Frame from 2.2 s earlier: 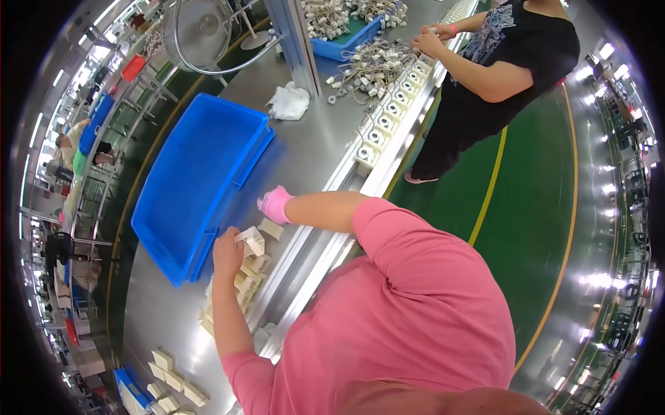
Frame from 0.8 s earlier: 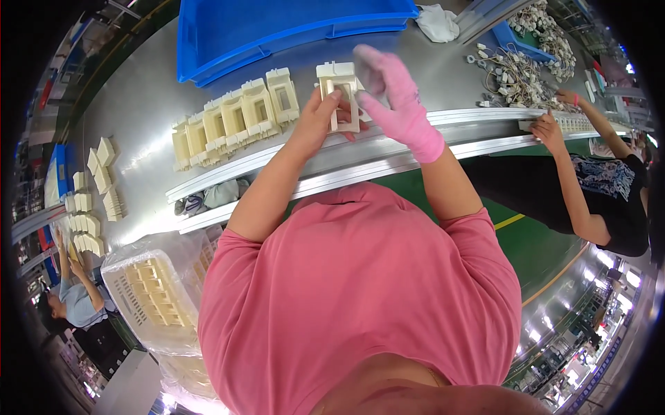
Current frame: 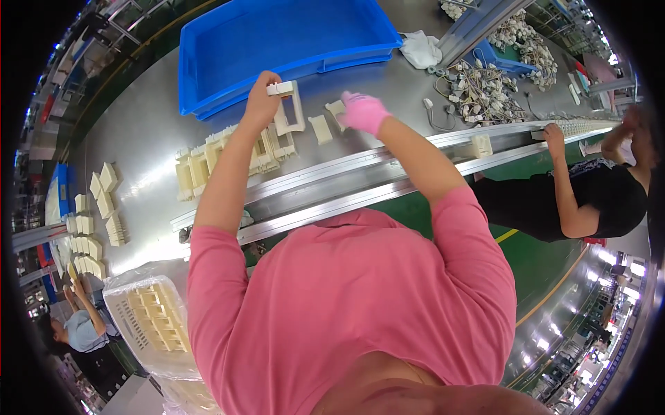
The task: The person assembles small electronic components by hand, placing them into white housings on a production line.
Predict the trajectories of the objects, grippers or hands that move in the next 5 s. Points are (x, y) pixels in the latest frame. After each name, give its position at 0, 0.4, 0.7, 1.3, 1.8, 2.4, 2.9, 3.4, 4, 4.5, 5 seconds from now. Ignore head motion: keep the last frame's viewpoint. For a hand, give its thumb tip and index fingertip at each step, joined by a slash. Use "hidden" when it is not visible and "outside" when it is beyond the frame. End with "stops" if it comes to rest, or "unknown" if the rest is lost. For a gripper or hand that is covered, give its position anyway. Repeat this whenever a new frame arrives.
cream plastic housing frame: (287, 107) (302, 111) (319, 109) (330, 121) (407, 130) (479, 147) stops
cream plastic housing frame: (283, 143) (283, 143) (283, 143) (283, 143) (282, 142) (297, 119) (316, 109) (313, 105) (347, 155) (464, 150) (464, 150)
cream plastic housing frame: hidden hidden hidden hidden hidden hidden hidden hidden hidden (265, 157) (291, 113)
small cream plastic cover: (338, 112) (335, 114) (325, 118) (330, 123) hidden hidden hidden hidden hidden hidden hidden
small cream plastic cover: hidden hidden hidden hidden (339, 115) (335, 113) (322, 115) (319, 114) (347, 155) hidden hidden
left hand: (277, 93)/(279, 82) (297, 104)/(296, 107) (311, 108)/(318, 101) (331, 117)/(338, 115) (290, 129)/(298, 126) (291, 102)/(289, 106) (312, 110)/(316, 105) (301, 109)/(312, 98) (347, 149)/(352, 145) (263, 150)/(277, 149) (290, 108)/(289, 106)
right hand: (346, 114)/(353, 102) (339, 109)/(341, 110) (329, 118)/(334, 98) (345, 120)/(342, 84) (417, 138)/(428, 125) (340, 121)/(340, 103) (327, 123)/(331, 103) (326, 127)/(330, 94) (354, 139)/(340, 105) (371, 124)/(374, 114) (336, 113)/(342, 109)

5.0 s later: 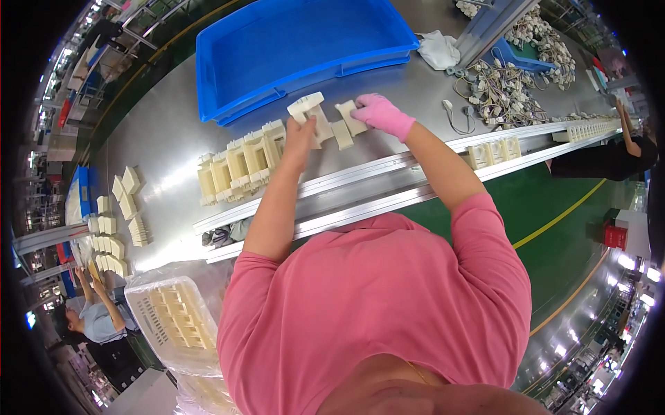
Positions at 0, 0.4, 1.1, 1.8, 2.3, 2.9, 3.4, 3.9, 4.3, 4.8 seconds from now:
cream plastic housing frame: (311, 118) (328, 112) (357, 164) (468, 158) (468, 158) (468, 158) (468, 158) (468, 158) hidden hidden
cream plastic housing frame: (275, 143) (275, 143) (275, 143) (296, 106) (305, 123) (321, 112) (338, 127) (431, 169) (479, 145) hidden
small cream plastic cover: (351, 117) (337, 119) (354, 165) hidden hidden hidden hidden hidden hidden hidden
small cream plastic cover: (342, 135) (342, 135) (342, 135) (341, 133) (333, 124) (327, 122) (338, 130) hidden hidden hidden
left hand: (310, 114)/(309, 111) (319, 116)/(328, 105) (357, 158)/(364, 158) (287, 100)/(287, 84) (305, 117)/(307, 116) (312, 114)/(322, 102) (336, 124)/(341, 116) (349, 150)/(353, 144) (347, 156)/(345, 153) (298, 150)/(296, 144)
right hand: (356, 117)/(362, 113) (342, 130)/(348, 99) (370, 159)/(353, 114) (347, 132)/(348, 118) (339, 124)/(340, 123) (335, 126)/(338, 101) (352, 129)/(346, 99) (410, 160)/(421, 136) (468, 167)/(474, 143) (377, 158)/(365, 130)

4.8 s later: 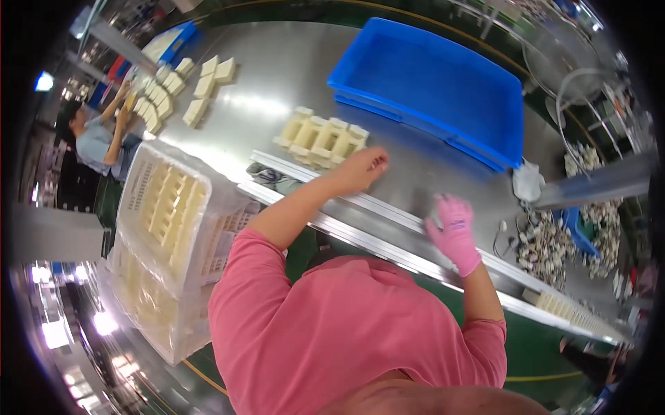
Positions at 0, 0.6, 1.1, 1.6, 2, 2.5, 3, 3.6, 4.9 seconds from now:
cream plastic housing frame: (371, 163) (371, 163) (371, 163) (371, 163) (371, 163) (371, 163) (384, 179) (419, 165) (448, 239)
stack of cream plastic covers: (195, 112) (195, 112) (204, 116) (225, 123) (311, 107) (437, 186) (455, 191) hidden (465, 190)
small cream plastic cover: hidden hidden hidden hidden hidden hidden hidden (433, 187) (442, 246)
left hand: (384, 169)/(384, 163) (190, 119)/(196, 101) (197, 122)/(207, 103) (227, 137)/(216, 114) (315, 129)/(314, 101) (413, 195)/(422, 192) (383, 172)/(384, 171) (414, 156)/(416, 159) (393, 183)/(404, 181)
right hand: (431, 223)/(440, 196) (312, 203)/(308, 174) (312, 206)/(312, 182) (305, 195)/(309, 173) (340, 169)/(358, 141) (436, 185)/(450, 176) (454, 186)/(467, 181) (436, 184)/(437, 189) (449, 239)/(461, 223)

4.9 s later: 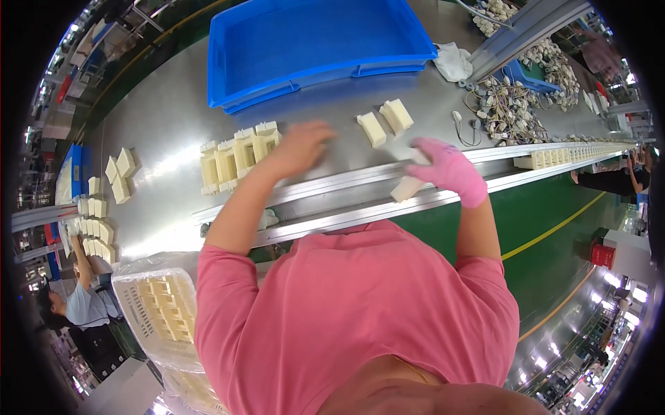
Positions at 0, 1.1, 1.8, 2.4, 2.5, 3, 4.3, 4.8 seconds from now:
cream plastic housing frame: (412, 176) (524, 162) (524, 162) hidden hidden hidden hidden hidden
cream plastic housing frame: hidden (343, 122) (339, 121) (408, 178) (443, 174) (512, 165) stops
cream plastic housing frame: (268, 143) (268, 143) (268, 143) (268, 143) (267, 146) (294, 122) (344, 124) (396, 176)
small cream plastic cover: hidden (348, 133) (339, 129) (407, 180) hidden hidden hidden hidden
left hand: (326, 153)/(336, 144) (333, 118)/(337, 116) (327, 121)/(338, 113) (330, 146)/(332, 133) (272, 134)/(270, 115) (298, 108)/(301, 86) (341, 124)/(343, 113) (342, 157)/(351, 145)
right hand: (414, 169)/(415, 145) (354, 133)/(359, 132) (346, 137)/(347, 109) (404, 167)/(401, 140) (434, 164)/(444, 151) (399, 121)/(404, 107) (350, 146)/(347, 113) (402, 168)/(400, 139)

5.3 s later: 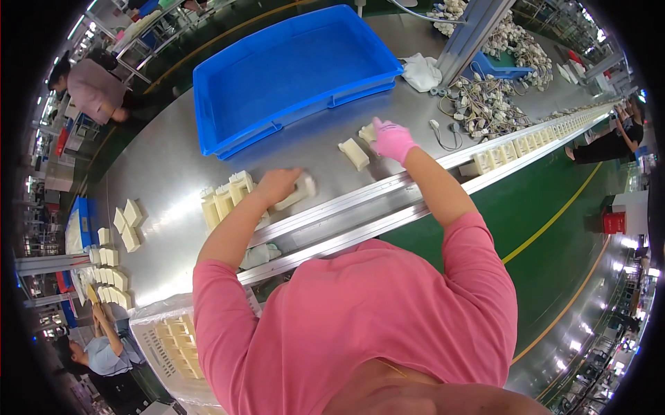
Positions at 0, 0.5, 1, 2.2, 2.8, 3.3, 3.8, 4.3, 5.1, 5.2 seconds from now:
cream plastic housing frame: (295, 191) (310, 161) (311, 151) (470, 168) (470, 168) (470, 168) (470, 168) hidden hidden hidden
cream plastic housing frame: hidden hidden hidden (251, 209) (306, 159) (305, 150) (317, 163) (404, 191) (457, 172) (457, 172)
cream plastic housing frame: (241, 191) (241, 191) (241, 191) (241, 191) (241, 191) (241, 191) (241, 191) (255, 180) (278, 162) (291, 162)
small cream plastic cover: hidden (359, 136) (319, 159) hidden hidden hidden hidden hidden hidden hidden
small cream plastic cover: hidden hidden hidden hidden (363, 131) (315, 157) (321, 164) hidden hidden hidden
left hand: (289, 188)/(293, 182) (307, 152)/(309, 154) (306, 155)/(313, 143) (248, 204)/(259, 198) (303, 152)/(306, 147) (300, 154)/(310, 142) (318, 160)/(321, 151) (281, 176)/(274, 155) (279, 148)/(285, 143) (290, 149)/(299, 150)
right hand: (377, 143)/(379, 128) (362, 138)/(366, 133) (325, 170)/(327, 139) (395, 144)/(399, 132) (361, 139)/(367, 128) (321, 168)/(322, 139) (332, 168)/(321, 137) (404, 178)/(413, 160) (373, 143)/(372, 127) (372, 142)/(371, 127)

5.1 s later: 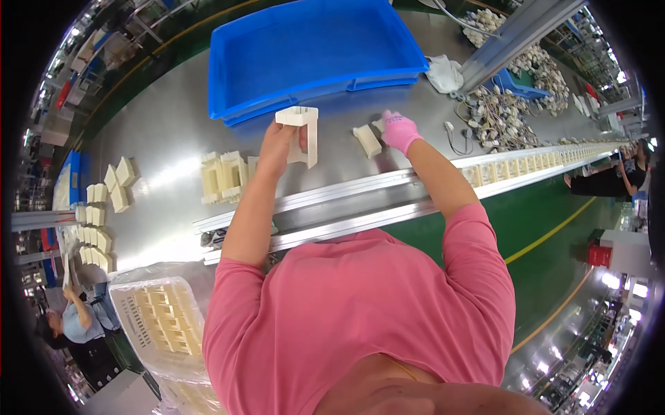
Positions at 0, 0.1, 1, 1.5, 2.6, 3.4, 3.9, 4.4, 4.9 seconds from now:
cream plastic housing frame: (299, 135) (311, 137) (330, 130) (361, 166) (463, 179) (463, 179) hidden hidden hidden
cream plastic housing frame: hidden (260, 173) (260, 173) (260, 173) (316, 135) (330, 134) (356, 193) (438, 181) (438, 181)
cream plastic housing frame: (233, 174) (233, 174) (233, 174) (233, 174) (233, 174) (233, 174) (233, 174) (233, 174) (296, 132)
small cream plastic cover: (381, 126) (378, 127) (333, 139) (359, 170) hidden hidden hidden hidden hidden
small cream plastic cover: hidden hidden hidden hidden (381, 121) (332, 141) (355, 195) hidden hidden
left hand: (297, 121)/(303, 117) (307, 125)/(315, 127) (319, 133)/(327, 122) (357, 166)/(361, 165) (312, 130)/(311, 126) (327, 134)/(332, 125) (353, 183)/(360, 177) (231, 186)/(240, 181) (278, 132)/(281, 123)
right hand: (387, 134)/(388, 119) (386, 133)/(387, 119) (337, 148)/(342, 122) (369, 159)/(354, 119) (374, 119)/(382, 114) (340, 151)/(338, 123) (368, 179)/(354, 158) (403, 141)/(402, 130) (376, 129)/(378, 125)

